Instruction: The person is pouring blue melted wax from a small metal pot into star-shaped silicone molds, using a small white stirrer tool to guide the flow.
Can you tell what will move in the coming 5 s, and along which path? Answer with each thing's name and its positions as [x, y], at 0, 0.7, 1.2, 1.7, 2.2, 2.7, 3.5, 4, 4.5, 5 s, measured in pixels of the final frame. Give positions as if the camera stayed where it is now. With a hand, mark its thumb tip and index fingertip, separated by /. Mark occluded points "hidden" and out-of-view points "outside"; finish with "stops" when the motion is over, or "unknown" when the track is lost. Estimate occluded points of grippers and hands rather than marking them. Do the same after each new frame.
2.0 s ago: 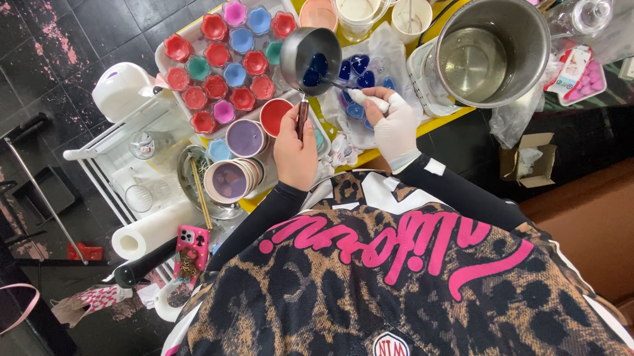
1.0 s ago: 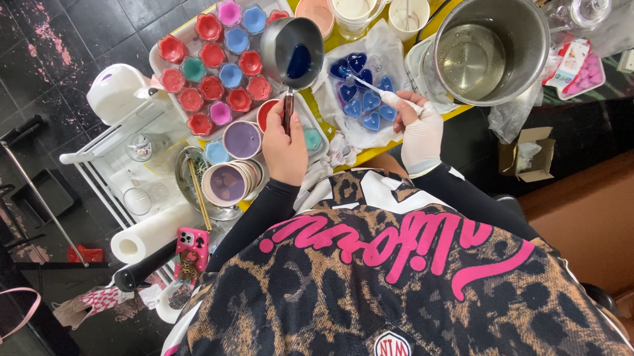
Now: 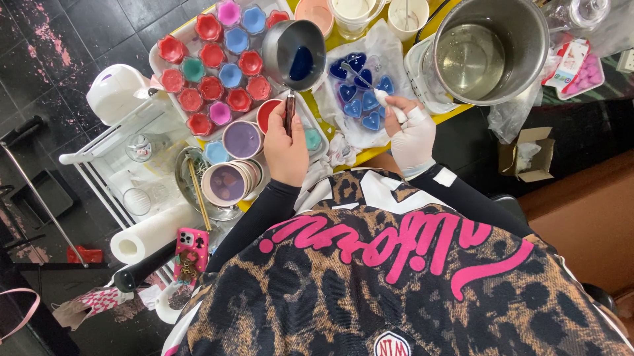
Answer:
small metal pot with wooden handle: [294, 58] [306, 62] [298, 60] [293, 58] [292, 60] [294, 59] [304, 63] stops
small spoon with white handle: [379, 94] [352, 91] [369, 89] [379, 88] [374, 86] [382, 82] [348, 95] [371, 96] [398, 99] [390, 99]
left hand: [295, 117]/[287, 100] [305, 121]/[296, 104] [299, 117]/[291, 102] [293, 117]/[286, 102] [294, 118]/[287, 103] [295, 117]/[288, 102] [304, 122]/[295, 106] stops
right hand: [387, 111]/[386, 102] [365, 95]/[361, 90] [385, 95]/[384, 87] [391, 94]/[389, 87] [383, 98]/[381, 90] [394, 98]/[395, 87] [362, 100]/[358, 94] [391, 103]/[387, 95] [413, 109]/[412, 102] [398, 113]/[399, 103]

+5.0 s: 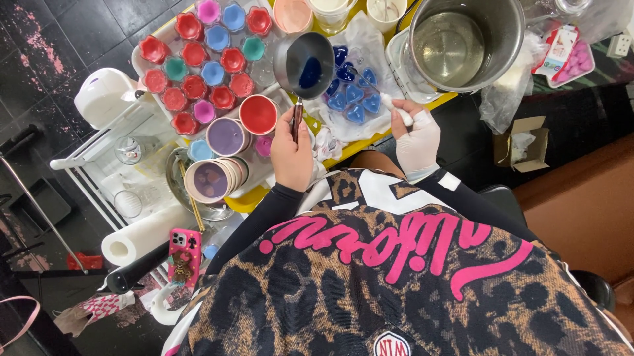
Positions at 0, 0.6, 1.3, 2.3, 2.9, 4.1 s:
small spoon with white handle: [385, 100] [362, 92] [363, 95] [387, 96] [373, 87] [390, 92]
right hand: [393, 113]/[395, 104] [372, 104]/[372, 93] [380, 101]/[376, 93] [397, 108]/[396, 98] [381, 103]/[383, 93] [405, 101]/[404, 92]

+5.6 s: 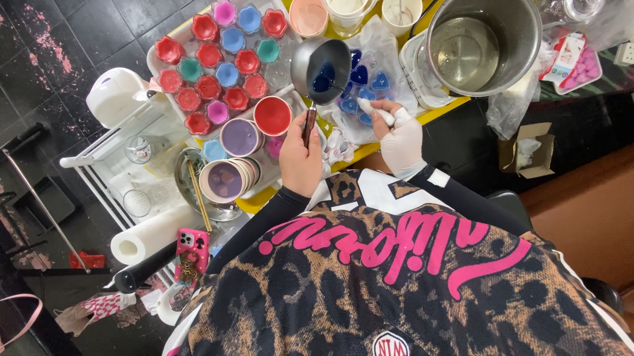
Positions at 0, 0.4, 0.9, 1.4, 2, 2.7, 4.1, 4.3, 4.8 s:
small metal pot with wooden handle: [320, 74] [317, 75] [296, 68] [301, 70] [302, 72] [316, 74] [301, 72] [300, 72] [307, 73]
small spoon with white handle: [363, 103] [363, 103] [396, 99] [396, 101] [406, 97] [361, 98] [392, 96] [401, 94] [399, 95]
left hand: [314, 130]/[307, 111] [312, 129]/[305, 112] [298, 125]/[290, 109] [300, 125]/[292, 110] [302, 126]/[294, 110] [309, 131]/[301, 113] [300, 125]/[291, 110] [300, 125]/[291, 110] [303, 127]/[296, 111]
right hand: [373, 116]/[371, 106] [382, 109]/[378, 102] [413, 108]/[411, 100] [403, 114]/[406, 105] [421, 105]/[420, 99] [370, 113]/[369, 104] [410, 105]/[409, 97] [417, 102]/[417, 95] [409, 107]/[409, 98]

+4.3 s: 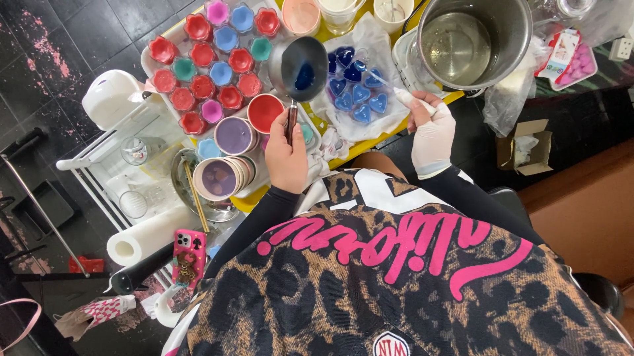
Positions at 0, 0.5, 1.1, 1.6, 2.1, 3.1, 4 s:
small metal pot with wooden handle: [298, 72] [304, 73] [304, 74] [309, 78] [320, 89] [409, 81] [394, 94]
small spoon with white handle: [399, 93] [397, 94] [395, 95] [389, 96] [365, 115] [471, 80] [444, 83]
left hand: [298, 126]/[289, 110] [302, 127]/[294, 111] [301, 127]/[293, 111] [303, 132]/[296, 118] [306, 142]/[301, 128] [358, 122]/[354, 121] [349, 119]/[342, 120]
right hand: [415, 101]/[415, 95] [407, 106]/[407, 97] [404, 109]/[407, 99] [405, 112]/[413, 99] [374, 131]/[374, 124] [494, 96]/[503, 89] [464, 94]/[468, 87]

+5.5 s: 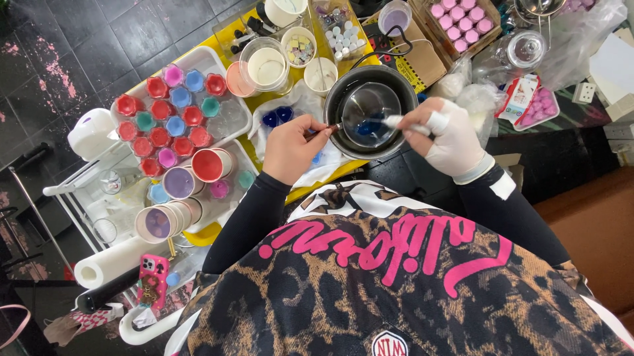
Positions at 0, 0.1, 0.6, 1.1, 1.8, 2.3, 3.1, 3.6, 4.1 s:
small metal pot with wooden handle: [369, 116] [368, 116] [368, 115] [361, 114] [351, 114] [351, 119] [353, 116] [347, 115] [342, 113]
small spoon with white handle: [393, 122] [395, 107] [394, 119] [395, 110] [392, 124] [387, 119] [382, 123] [378, 114] [374, 117]
left hand: [327, 133]/[325, 131] [328, 134]/[325, 133] [326, 133]/[323, 132] [319, 133]/[317, 133] [311, 135]/[308, 133] [311, 139]/[308, 138] [313, 137]/[310, 135] [307, 136]/[304, 134] [303, 135]/[301, 134]
right hand: [408, 133]/[405, 126] [409, 121]/[409, 115] [409, 130]/[406, 123] [409, 121]/[407, 114] [404, 138]/[400, 132] [397, 142]/[390, 132] [392, 139]/[389, 132] [394, 129]/[388, 120] [390, 130]/[384, 122]

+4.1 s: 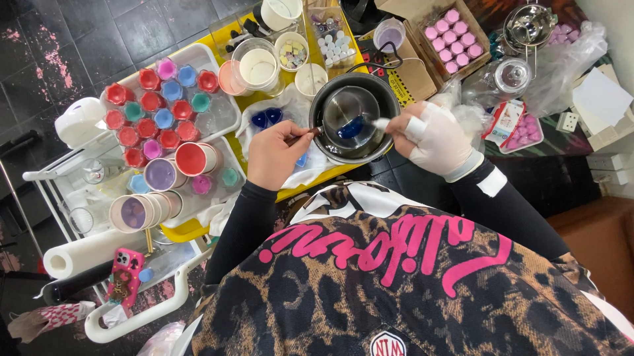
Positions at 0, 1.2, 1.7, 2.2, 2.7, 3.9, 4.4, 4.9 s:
small metal pot with wooden handle: [350, 118] [350, 101] [347, 104] [332, 109] [328, 112] [312, 95] stops
small spoon with white handle: [381, 124] [415, 110] [416, 114] [403, 116] [367, 113] [362, 113] [348, 127] [351, 128]
left hand: [310, 136]/[308, 136] [304, 127]/[304, 128] [301, 126]/[303, 123] [290, 135]/[289, 125] [291, 144]/[289, 131] [289, 135]/[285, 124] [298, 142]/[293, 131] [299, 139]/[295, 127]
right hand: [396, 137]/[391, 129] [432, 124]/[435, 120] [433, 126]/[437, 123] [421, 129]/[423, 124] [375, 133]/[372, 120] [367, 128]/[367, 115] [358, 132]/[354, 125] [364, 131]/[358, 127]

